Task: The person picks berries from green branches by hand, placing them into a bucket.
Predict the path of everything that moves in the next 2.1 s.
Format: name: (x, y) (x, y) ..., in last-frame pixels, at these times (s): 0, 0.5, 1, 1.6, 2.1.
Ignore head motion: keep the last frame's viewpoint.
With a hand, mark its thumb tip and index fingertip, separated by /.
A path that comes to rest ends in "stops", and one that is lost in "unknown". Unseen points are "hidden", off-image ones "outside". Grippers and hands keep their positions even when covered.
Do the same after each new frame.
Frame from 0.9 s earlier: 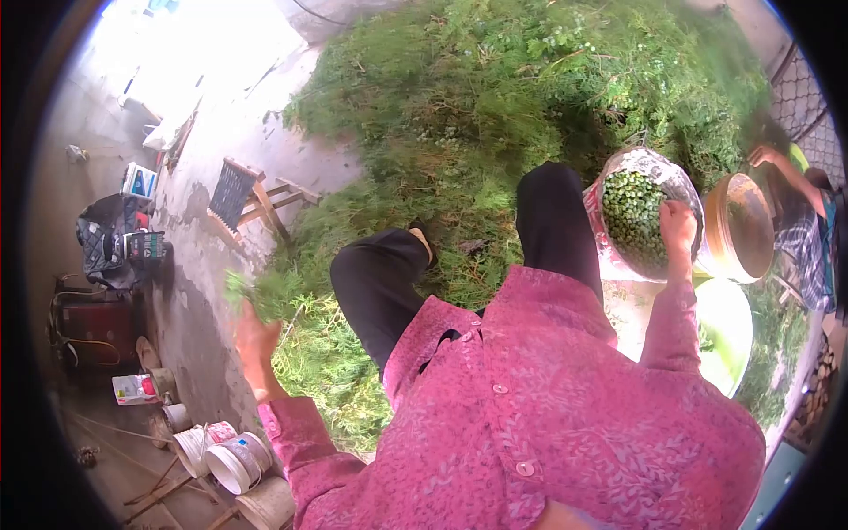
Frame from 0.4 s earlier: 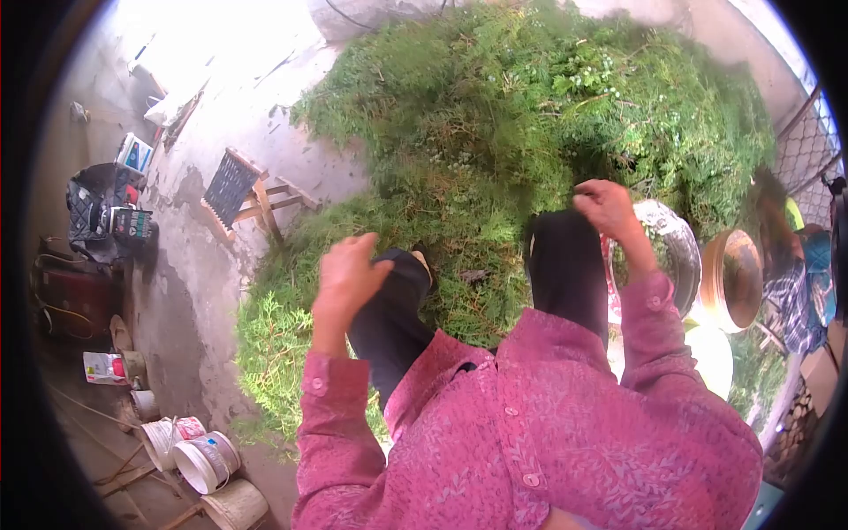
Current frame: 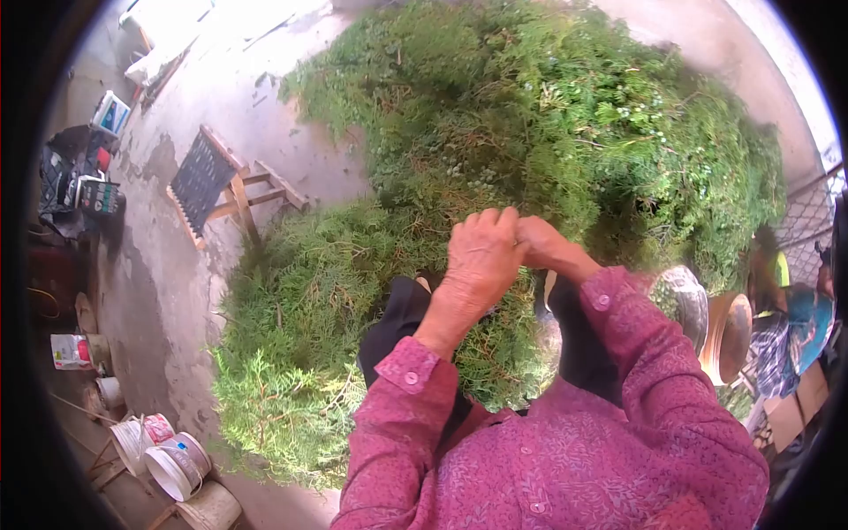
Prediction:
green cypress branch with berries: hidden (426, 177) (417, 163) (506, 145) (410, 108)
left hand: (519, 250)/(506, 226) (486, 183)/(463, 155) (465, 167)/(442, 147) (470, 166)/(449, 151) (447, 175)/(427, 154)
right hand: (504, 254)/(503, 239) (413, 213)/(408, 209) (426, 192)/(423, 193) (562, 127)/(562, 122) (399, 205)/(399, 200)

